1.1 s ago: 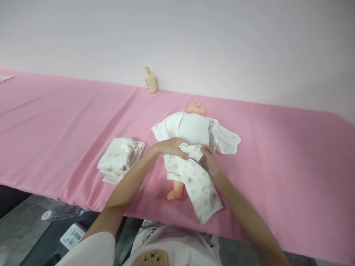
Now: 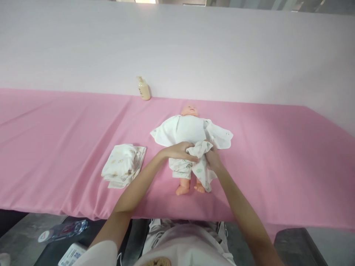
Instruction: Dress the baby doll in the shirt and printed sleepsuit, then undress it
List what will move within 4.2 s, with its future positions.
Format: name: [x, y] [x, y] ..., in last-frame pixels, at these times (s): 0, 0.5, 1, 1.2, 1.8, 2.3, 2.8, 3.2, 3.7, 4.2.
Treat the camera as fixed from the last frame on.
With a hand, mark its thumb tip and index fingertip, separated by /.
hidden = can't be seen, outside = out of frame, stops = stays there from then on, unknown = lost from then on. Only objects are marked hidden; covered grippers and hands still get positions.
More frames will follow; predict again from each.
baby doll: [191, 144] [192, 149] stops
white printed baby pants: [194, 163] [191, 176] [189, 174] [189, 178] [190, 171] [192, 171] [191, 170] [190, 168] stops
left hand: [197, 161]/[198, 156] [189, 160]/[191, 161] [190, 164]/[193, 163] [189, 171]/[192, 159] [189, 156]/[191, 152] [188, 160]/[193, 152] [189, 168]/[194, 154] [189, 157]/[193, 151] [189, 171]/[193, 152] [191, 165]/[193, 151]
right hand: [201, 147]/[204, 148] [199, 152]/[196, 150] [194, 162]/[194, 154] [192, 165]/[191, 156] [192, 169]/[188, 158] [195, 168]/[191, 157] [195, 160]/[192, 154] [194, 165]/[190, 157] [197, 167]/[193, 157] [196, 152]/[192, 156]

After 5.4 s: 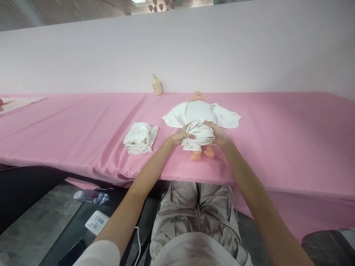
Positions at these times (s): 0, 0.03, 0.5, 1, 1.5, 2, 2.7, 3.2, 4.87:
left hand: [196, 138]/[200, 122] [196, 138]/[200, 122] [197, 135]/[199, 123] [197, 131]/[198, 122] [196, 140]/[200, 121] [197, 141]/[203, 130] [197, 140]/[203, 128] [198, 135]/[201, 126] [198, 128]/[196, 121]
right hand: [203, 121]/[198, 124] [203, 121]/[199, 124] [203, 122]/[199, 124] [201, 123]/[198, 125] [203, 122]/[199, 125] [202, 122]/[199, 125] [202, 122]/[199, 126] [214, 128]/[209, 123] [205, 129]/[204, 124]

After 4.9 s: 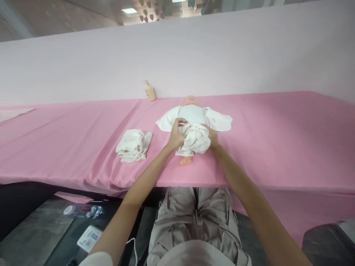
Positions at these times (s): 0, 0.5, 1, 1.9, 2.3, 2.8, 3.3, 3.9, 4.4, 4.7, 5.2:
white printed baby pants: [195, 139] [215, 137] [206, 137] [209, 143] [196, 146] [198, 148] [194, 149] [188, 147] [189, 136] [188, 133] [185, 133]
left hand: [190, 132]/[187, 125] [195, 138]/[198, 130] [194, 138]/[195, 135] [191, 134]/[195, 135] [189, 127]/[193, 129] [197, 135]/[196, 134] [192, 134]/[192, 135] [180, 128]/[179, 130] [180, 120]/[180, 125] [177, 117]/[181, 122] unknown

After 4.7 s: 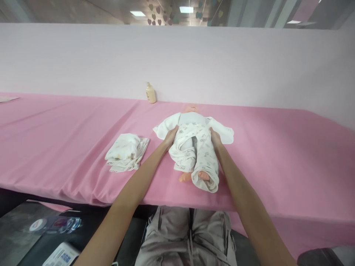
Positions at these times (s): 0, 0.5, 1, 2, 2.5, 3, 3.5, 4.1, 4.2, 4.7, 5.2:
white printed baby shirt: [192, 120] [192, 120] [192, 120] [192, 120] [192, 120] [188, 123] [190, 124] [190, 120] [188, 120] [183, 121] [189, 126]

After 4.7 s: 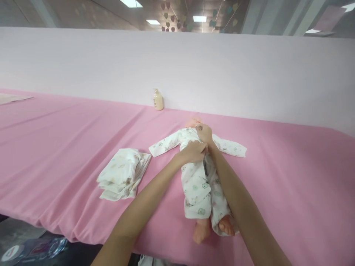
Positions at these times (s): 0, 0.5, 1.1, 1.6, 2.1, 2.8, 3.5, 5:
white printed baby shirt: [193, 140] [200, 145] [201, 145] [200, 146] [200, 146] [198, 143] stops
left hand: [203, 151]/[207, 153] [196, 128]/[196, 129] [197, 128]/[199, 127] [197, 129]/[198, 127] [198, 129]/[199, 129] [196, 130]/[197, 125] [202, 136]/[203, 140] [203, 136]/[202, 132]
right hand: [198, 126]/[195, 129] [199, 128]/[197, 128] [201, 128]/[198, 128] [200, 130]/[198, 130] [200, 131]/[199, 131] [201, 128]/[198, 130] [207, 135]/[205, 138] [205, 137]/[204, 138]

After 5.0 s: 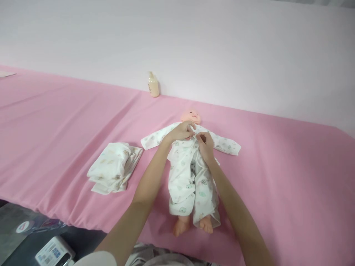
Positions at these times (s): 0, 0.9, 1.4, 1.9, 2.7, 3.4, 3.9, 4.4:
left hand: [195, 135]/[195, 131] [193, 143]/[194, 143] [194, 142]/[195, 139] [193, 143]/[193, 139] [191, 146]/[191, 143] [178, 159]/[177, 161] [180, 172]/[182, 170] [173, 169]/[175, 168]
right hand: [198, 136]/[197, 137] [200, 144]/[201, 147] [198, 142]/[195, 142] [197, 144]/[194, 143] [193, 141]/[194, 142] [200, 205]/[206, 181] [181, 223]/[188, 199] [178, 228]/[187, 202]

